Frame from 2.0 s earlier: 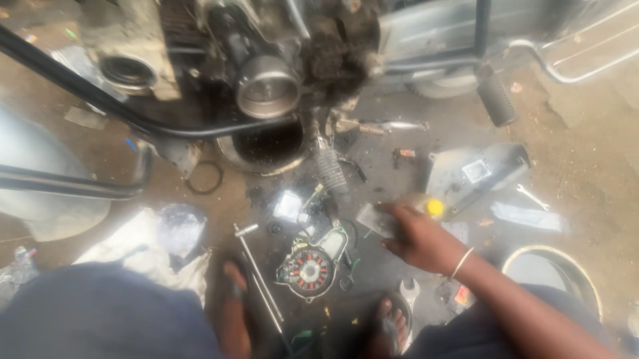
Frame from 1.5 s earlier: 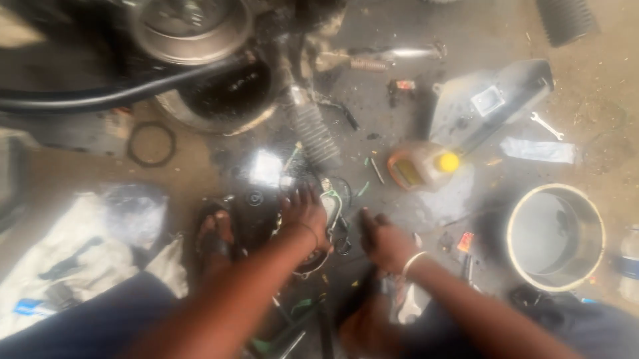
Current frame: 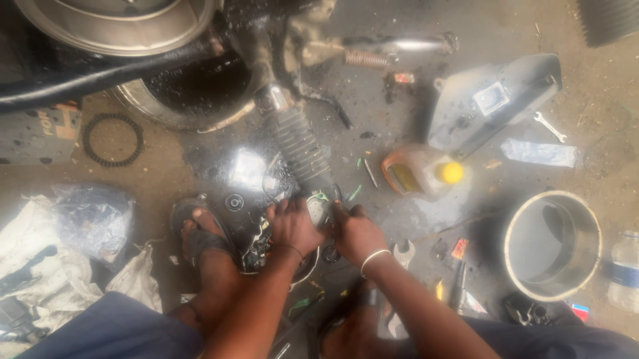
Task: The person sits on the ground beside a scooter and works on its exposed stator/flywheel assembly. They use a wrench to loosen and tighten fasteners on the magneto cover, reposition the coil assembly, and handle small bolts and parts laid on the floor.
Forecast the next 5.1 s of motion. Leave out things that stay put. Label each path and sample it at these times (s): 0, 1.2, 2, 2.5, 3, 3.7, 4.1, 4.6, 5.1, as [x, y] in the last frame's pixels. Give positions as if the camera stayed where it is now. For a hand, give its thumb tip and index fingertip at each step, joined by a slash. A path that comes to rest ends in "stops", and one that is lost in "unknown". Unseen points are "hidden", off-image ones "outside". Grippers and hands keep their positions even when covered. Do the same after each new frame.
magneto cover with stator coil: [290, 242] [278, 249] [277, 250] [288, 250] [305, 258] [286, 250] [282, 256] [282, 255] [285, 251]
metal scraper with dark handle: [338, 205] [336, 211] [343, 204] [360, 211] [357, 214] [349, 218] [352, 231] stops
left hand: [333, 226]/[301, 201] [330, 232]/[305, 206] [330, 243]/[312, 211] [340, 213]/[334, 211] [321, 204]/[317, 201] [348, 247]/[325, 214] [351, 249]/[325, 217] [348, 252]/[325, 218] [351, 241]/[328, 219]
right hand: [336, 228]/[336, 200] [338, 229]/[334, 206] [344, 204]/[339, 191] [361, 226]/[370, 199] [363, 233]/[364, 202] [351, 232]/[359, 209] [352, 244]/[358, 225] [350, 243]/[361, 216] [352, 238]/[354, 220]

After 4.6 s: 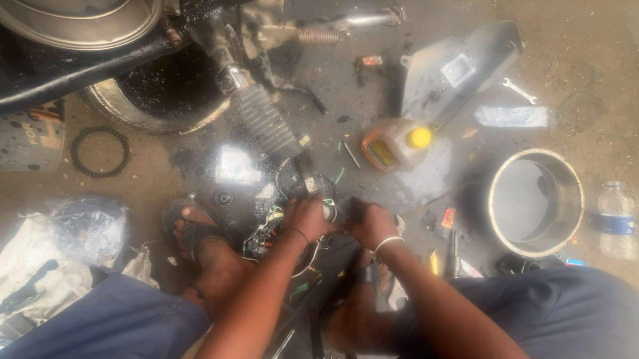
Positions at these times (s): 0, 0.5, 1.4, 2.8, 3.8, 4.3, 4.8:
metal scraper with dark handle: [345, 212] [348, 209] [347, 198] [336, 197] [336, 203] [369, 195] [372, 197]
left hand: [347, 234]/[321, 205] [348, 223]/[324, 205] [354, 219]/[325, 210] [348, 231]/[334, 211] [344, 241]/[328, 226] [332, 219]/[337, 207] [328, 211]/[327, 207]
right hand: [347, 224]/[355, 198] [348, 220]/[348, 203] [361, 208]/[339, 191] [354, 216]/[346, 204] [351, 243]/[339, 218] [371, 211]/[371, 199] [368, 207]/[365, 193]

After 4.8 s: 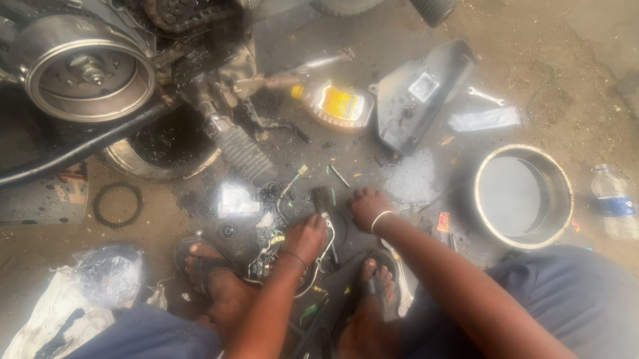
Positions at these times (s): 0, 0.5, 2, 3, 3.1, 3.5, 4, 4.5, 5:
magneto cover with stator coil: [292, 257] [299, 253] [290, 255] [281, 250] [281, 249] [286, 252] stops
metal scraper with dark handle: [361, 207] [365, 209] [336, 227] [329, 221] [331, 220] [344, 222] [330, 217] stops
left hand: [319, 226]/[318, 223] [317, 215]/[323, 204] [331, 252]/[320, 211] [335, 237]/[319, 215] [331, 233]/[318, 213] [338, 248]/[315, 206] [335, 242]/[317, 213] [331, 241]/[318, 218] [325, 229]/[319, 219]
right hand: [357, 217]/[352, 205] [379, 208]/[373, 195] [336, 239]/[342, 219] [333, 233]/[335, 234] [337, 233]/[342, 230] [340, 229]/[344, 225] [325, 226]/[335, 227] [326, 227]/[338, 228] [326, 226]/[341, 229]

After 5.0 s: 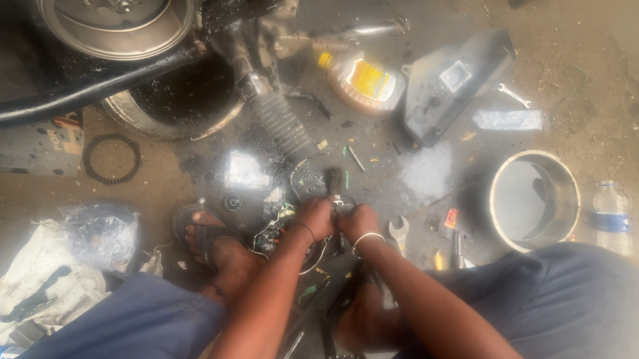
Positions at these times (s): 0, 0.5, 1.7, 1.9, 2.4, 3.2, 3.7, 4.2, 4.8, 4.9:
magneto cover with stator coil: [290, 237] [290, 234] [287, 232] [288, 236] [299, 230] [301, 232] [296, 232] [301, 226] stops
metal scraper with dark handle: [342, 210] [343, 209] hidden hidden [361, 216] [340, 202] [335, 203] [367, 194] [335, 197] [332, 197]
left hand: [335, 217]/[329, 205] [338, 221]/[330, 204] [331, 217]/[327, 202] [329, 211]/[327, 200] [327, 203]/[326, 192] [328, 218]/[330, 188] [330, 220]/[325, 188] [330, 207]/[321, 179] [319, 203]/[318, 174] [327, 203]/[318, 174]
right hand: [336, 214]/[350, 219] [336, 217]/[346, 223] [333, 206]/[345, 210] [333, 205]/[344, 212] [356, 202]/[355, 209] [334, 213]/[340, 191] [332, 211]/[333, 196] [358, 189]/[369, 176] [342, 212]/[350, 183] [334, 211]/[349, 184]

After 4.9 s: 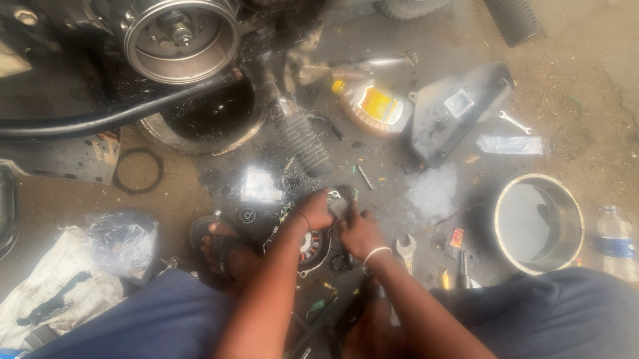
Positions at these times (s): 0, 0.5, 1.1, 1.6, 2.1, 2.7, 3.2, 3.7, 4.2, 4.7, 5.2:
metal scraper with dark handle: [340, 209] [340, 213] [342, 212] [341, 208] [341, 207] [339, 208] [339, 207] [348, 221] [351, 219] [353, 222] [352, 198]
left hand: [335, 215]/[327, 188] [336, 215]/[339, 196] [336, 212]/[339, 194] [334, 211]/[340, 198] [334, 209]/[337, 196] [333, 205]/[335, 199] [331, 208]/[330, 194] [332, 195]/[331, 189] [324, 181]/[321, 189] [330, 196]/[326, 200] [350, 232]/[333, 198]
right hand: [342, 222]/[356, 198] [334, 223]/[343, 205] [334, 215]/[341, 207] [333, 215]/[341, 205] [331, 214]/[340, 205] [329, 214]/[337, 203] [330, 217]/[339, 202] [343, 230]/[354, 221] [345, 231]/[358, 213] [350, 237]/[362, 211] [356, 212]/[355, 198]

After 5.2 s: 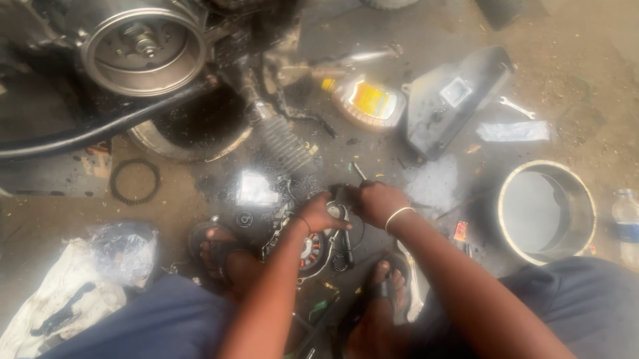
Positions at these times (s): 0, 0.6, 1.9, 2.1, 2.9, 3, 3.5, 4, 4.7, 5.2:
magneto cover with stator coil: [310, 244] [298, 241] [310, 247] [312, 245] [322, 250] [322, 256] [330, 256] [308, 274] [302, 260] [279, 255]
metal scraper with dark handle: [349, 196] [342, 197] [344, 201] [365, 182] [528, 196] [567, 205] outside [539, 204] [361, 256] [313, 242]
left hand: [351, 230]/[333, 196] [360, 222]/[319, 184] [355, 218]/[315, 187] [349, 215]/[334, 196] [327, 198]/[321, 191] [320, 212]/[308, 195] [345, 287]/[290, 233] [277, 283]/[298, 228] [308, 287]/[247, 245] [324, 269]/[255, 237]
right hand: [354, 211]/[353, 195] [352, 211]/[346, 200] [355, 210]/[343, 193] [365, 193]/[360, 177] [522, 234]/[541, 188] [588, 218]/[577, 205] [625, 204]/[600, 202] [552, 210]/[507, 211] [366, 275]/[357, 237] [317, 253]/[314, 230]

